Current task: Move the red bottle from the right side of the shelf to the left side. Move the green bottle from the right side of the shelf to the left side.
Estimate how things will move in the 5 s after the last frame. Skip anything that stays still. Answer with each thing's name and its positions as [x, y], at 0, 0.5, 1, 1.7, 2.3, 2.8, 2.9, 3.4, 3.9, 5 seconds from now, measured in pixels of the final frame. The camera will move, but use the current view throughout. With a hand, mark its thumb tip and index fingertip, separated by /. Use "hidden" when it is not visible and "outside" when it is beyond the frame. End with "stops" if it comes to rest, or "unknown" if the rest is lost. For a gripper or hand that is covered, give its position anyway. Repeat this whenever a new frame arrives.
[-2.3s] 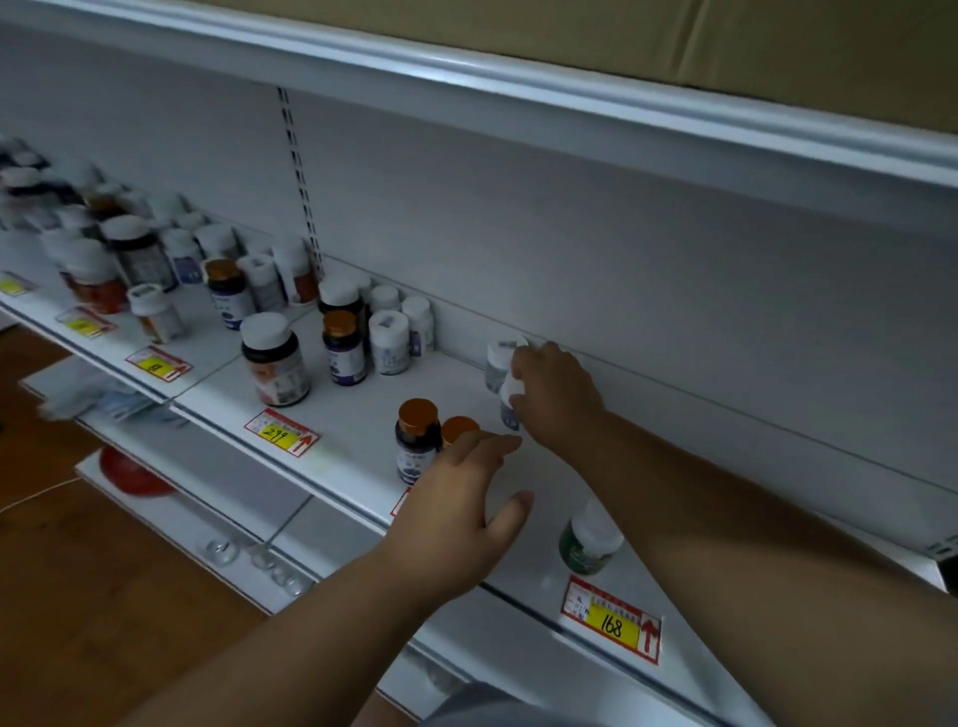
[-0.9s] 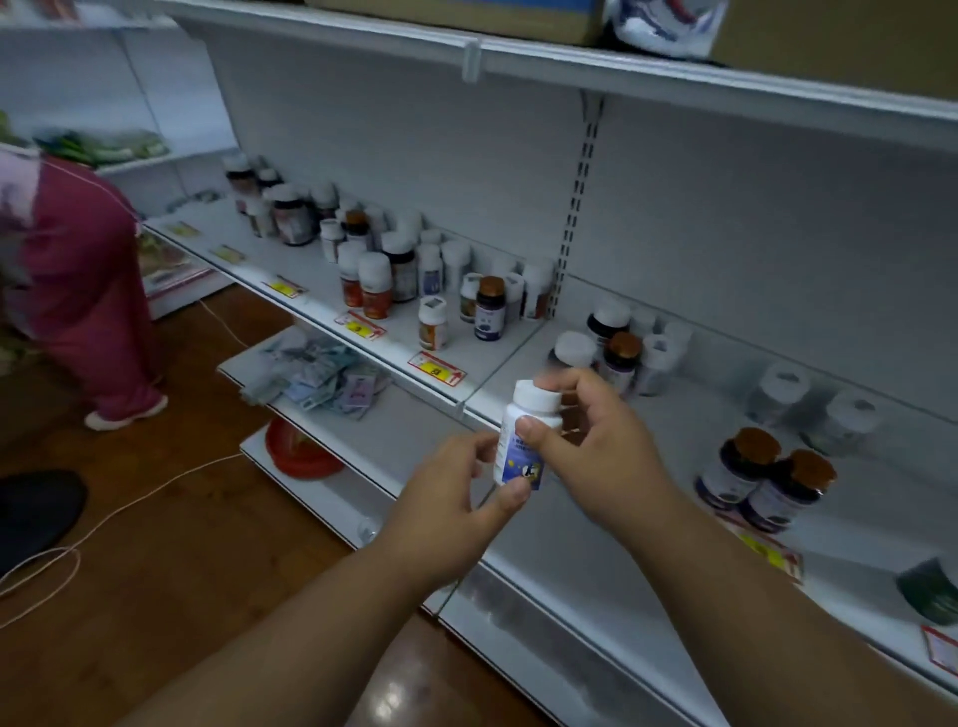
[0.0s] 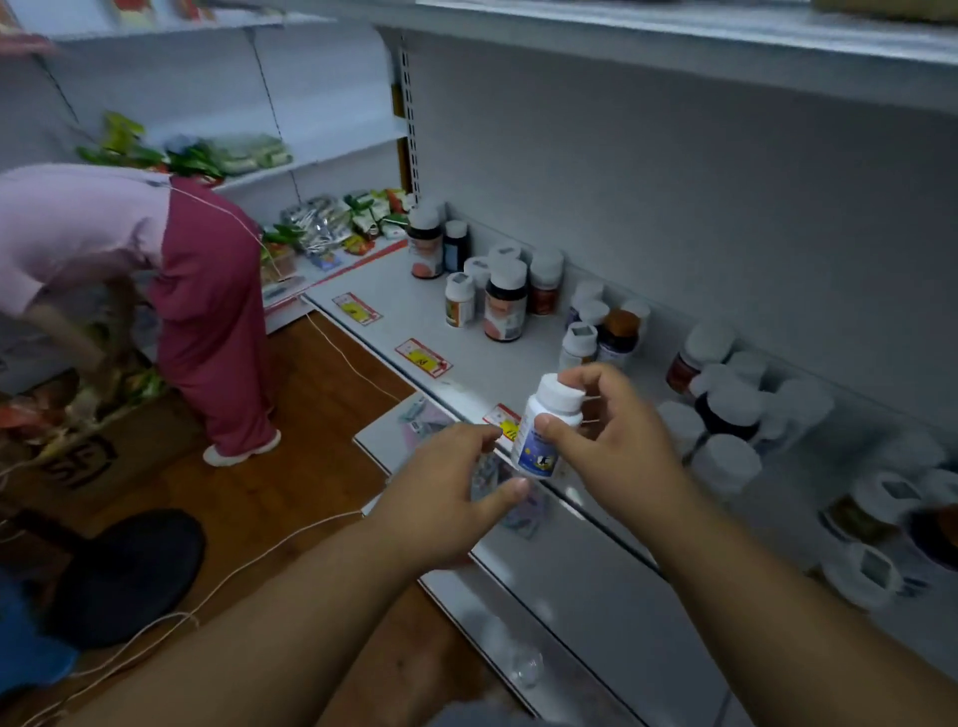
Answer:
small white bottle with blue label: [546, 426] [520, 373] [520, 365] stops
white bottle with gold-trimmed label: outside outside outside outside outside outside outside outside hidden [628, 720]
left hand: [526, 480]/[506, 428] [505, 411]/[499, 391] [496, 407]/[496, 388] [654, 610]/[669, 555] outside outside outside outside unknown
right hand: [536, 418]/[555, 388] [509, 372]/[532, 348] [506, 365]/[537, 343] [718, 589]/[774, 557] outside unknown

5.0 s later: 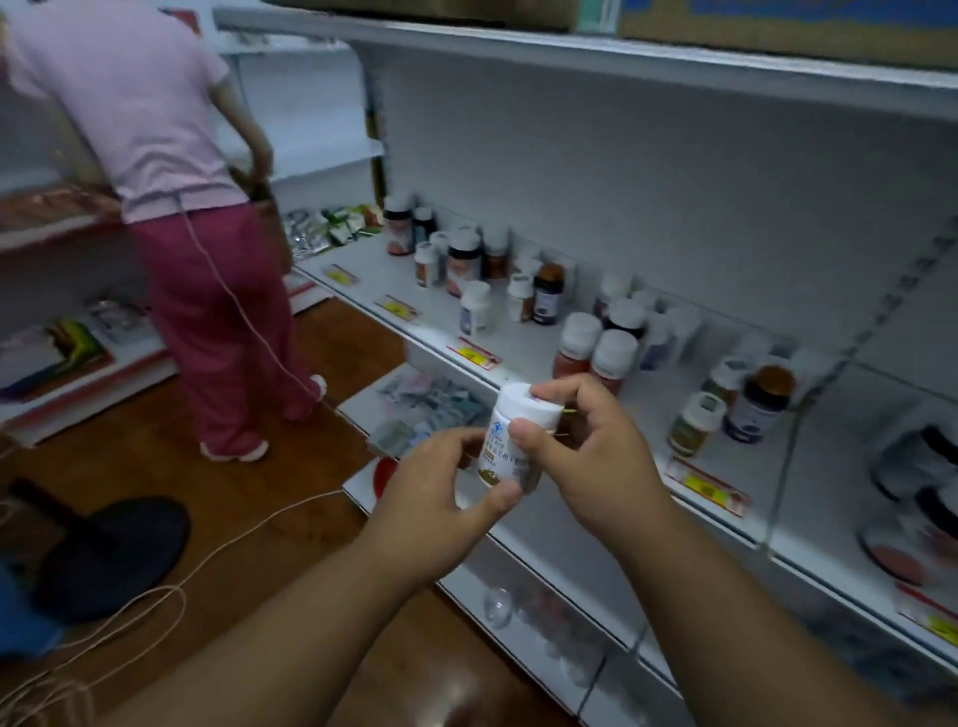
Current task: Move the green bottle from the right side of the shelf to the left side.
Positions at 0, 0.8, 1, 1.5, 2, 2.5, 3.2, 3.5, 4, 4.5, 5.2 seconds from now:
white bottle with gold-trimmed label: [516, 436] [327, 231] [338, 231] [342, 239] stops
left hand: [522, 480]/[502, 435] [324, 264]/[315, 244] [329, 257]/[326, 243] [332, 262]/[350, 247] [306, 237]/[320, 232] [390, 378]/[422, 360] [912, 590]/outside outside outside outside outside
right hand: [512, 424]/[530, 398] [317, 225]/[328, 200] [326, 226]/[341, 203] [330, 239]/[343, 228] [327, 224]/[340, 205] [413, 342]/[445, 321] outside outside outside outside outside

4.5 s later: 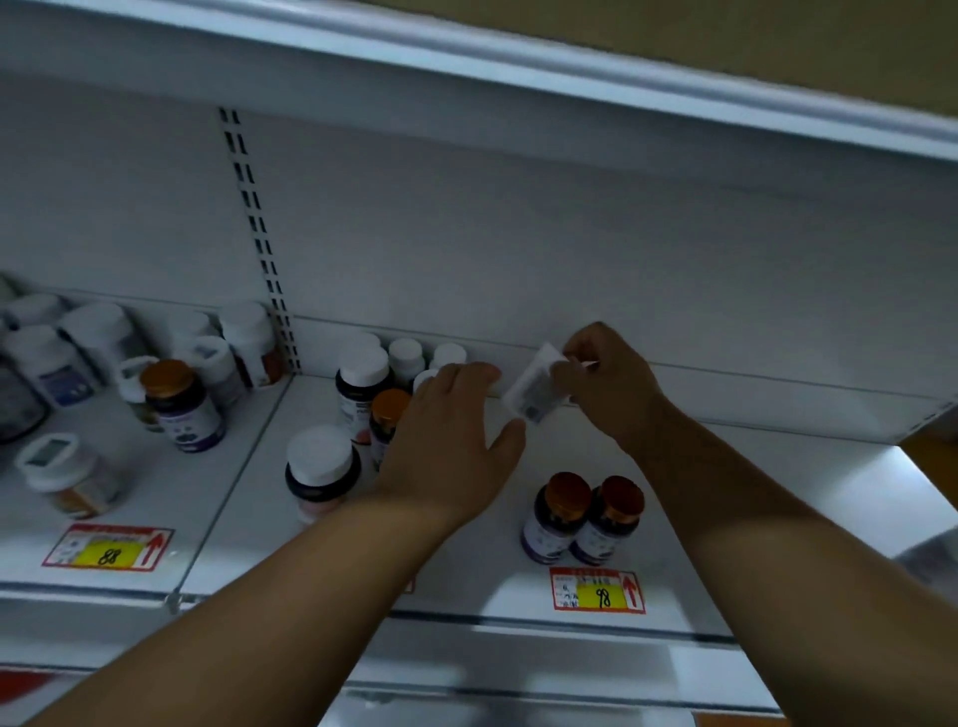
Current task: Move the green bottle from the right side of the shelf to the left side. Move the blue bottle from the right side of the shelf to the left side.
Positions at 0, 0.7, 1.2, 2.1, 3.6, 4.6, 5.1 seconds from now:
white bottle with gold-trimmed label: [536, 384] [343, 445] outside outside outside hidden hidden
left hand: [519, 417]/[496, 367] [173, 482]/[290, 496] outside outside outside outside [152, 568]/[204, 499]
right hand: [553, 363]/[566, 359] [241, 414]/[255, 397] outside outside outside outside [182, 531]/[211, 480]

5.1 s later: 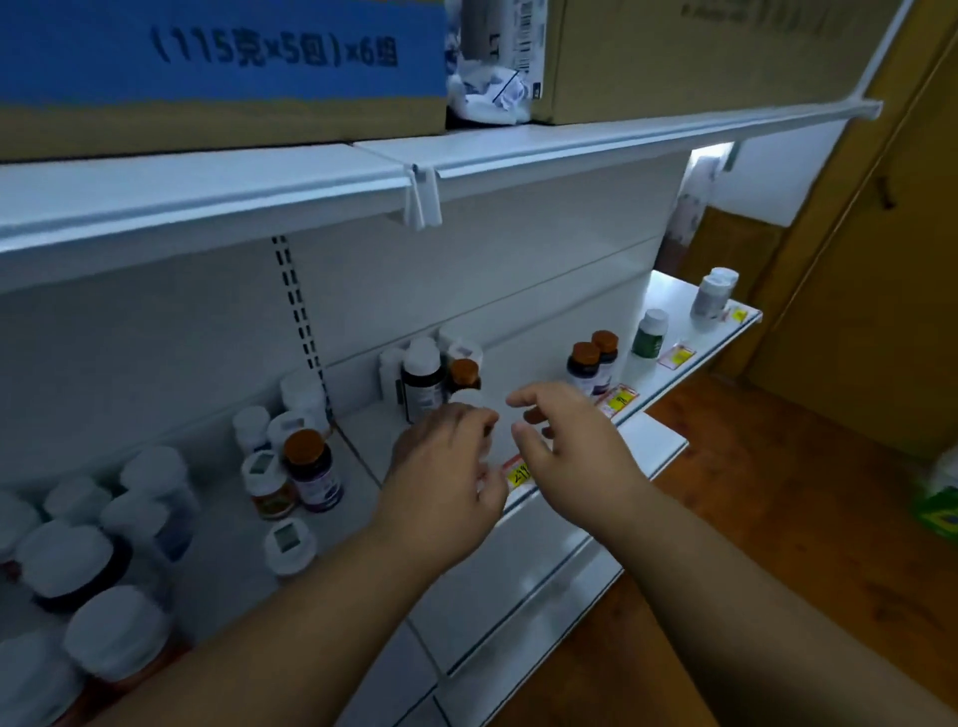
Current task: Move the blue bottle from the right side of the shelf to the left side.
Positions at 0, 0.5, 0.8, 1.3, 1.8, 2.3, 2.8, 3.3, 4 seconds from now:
dark bottle with orange cap and purple label: [464, 376] [467, 392] [474, 383] [603, 370] [649, 331] [608, 353] stops
white bottle with pale printed label: [465, 354] [465, 354] [465, 354] [465, 354] [465, 354] [465, 354] [465, 354] [466, 358] [590, 298]
left hand: [497, 471]/[492, 422] [497, 416]/[472, 377] [507, 412]/[483, 375] [645, 392]/[619, 357] [639, 348]/[607, 322] [619, 353]/[592, 329] [620, 343]/[572, 316] [515, 355]/[484, 335] [580, 325]/[570, 316]
right hand: [517, 423]/[504, 397] [481, 376]/[488, 378] [487, 359]/[491, 352] [622, 318]/[621, 313] [657, 312]/[662, 292] [613, 342]/[615, 327] [611, 315]/[596, 308] [469, 364]/[457, 340] [592, 268]/[577, 273]

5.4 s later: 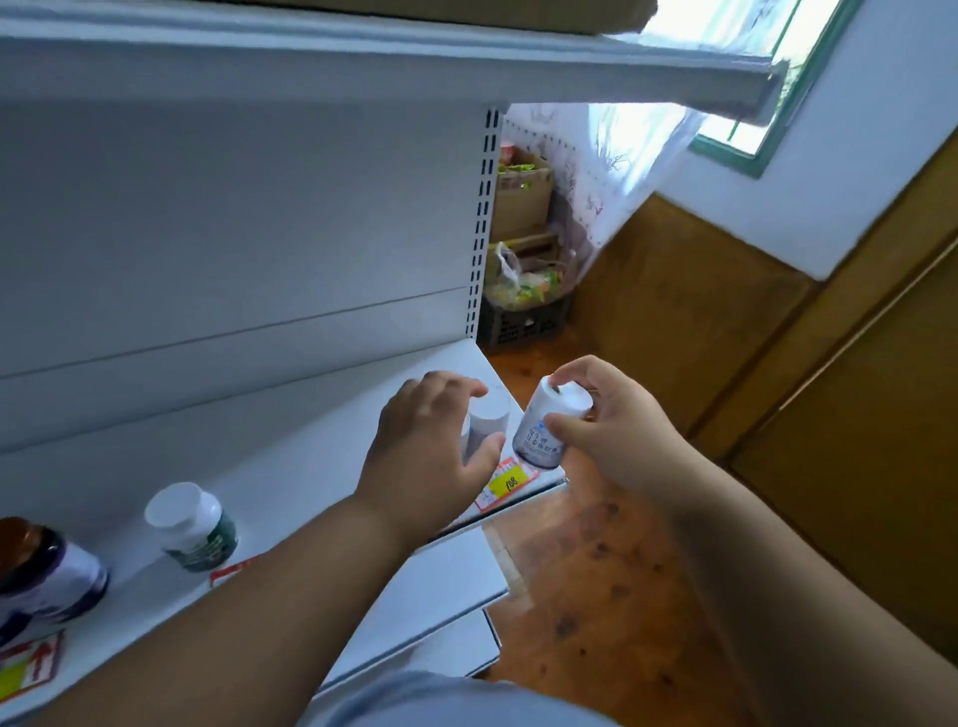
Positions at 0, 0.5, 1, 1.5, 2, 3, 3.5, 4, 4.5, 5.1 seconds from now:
white bottle with pale printed label: [549, 421] [502, 422] [504, 409] [542, 392] stops
left hand: [498, 435]/[480, 388] [504, 435]/[471, 382] [493, 425]/[448, 368] outside outside outside outside outside outside outside
right hand: [544, 416]/[551, 384] [525, 424]/[508, 387] [513, 408]/[499, 364] outside outside outside outside outside outside outside

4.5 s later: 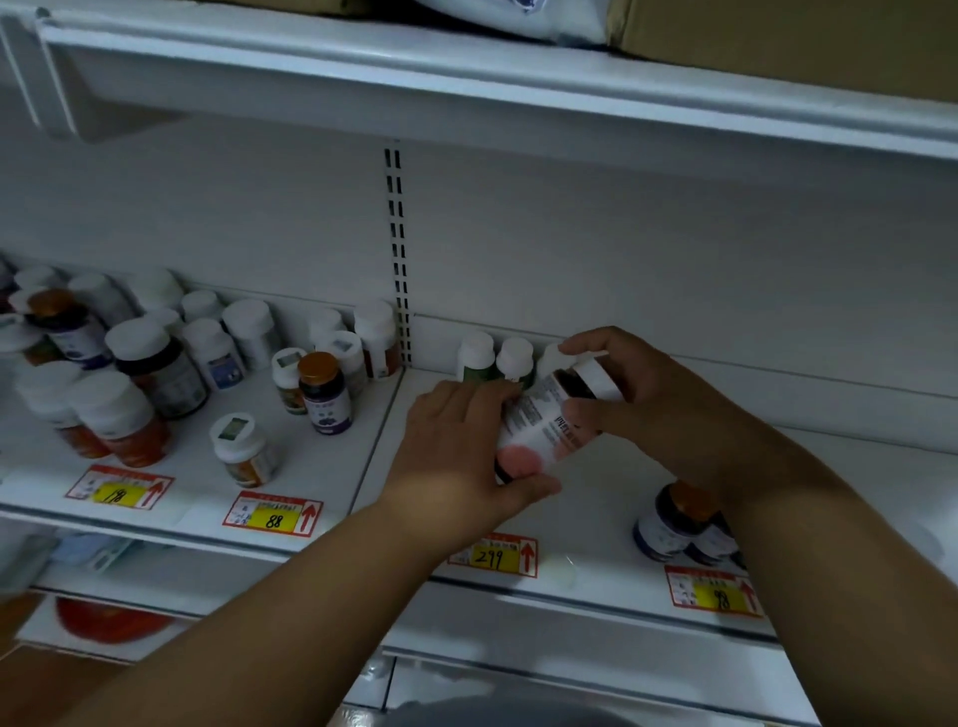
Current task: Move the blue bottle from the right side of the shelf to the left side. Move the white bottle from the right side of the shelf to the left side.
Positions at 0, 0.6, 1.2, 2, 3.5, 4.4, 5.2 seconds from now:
dark bottle with white cap and pink label: [554, 420] [495, 475] stops
small white bottle with blue label: [554, 360] [554, 360] [553, 377] [500, 411] outside outside hidden
left hand: [559, 481]/[512, 391] [478, 490]/[465, 422] [488, 456]/[481, 381] [478, 466]/[477, 385] outside outside [414, 428]/[430, 371]
right hand: [563, 405]/[563, 348] [478, 482]/[485, 413] [550, 372]/[558, 346] [523, 368]/[536, 363] outside outside [485, 361]/[493, 353]

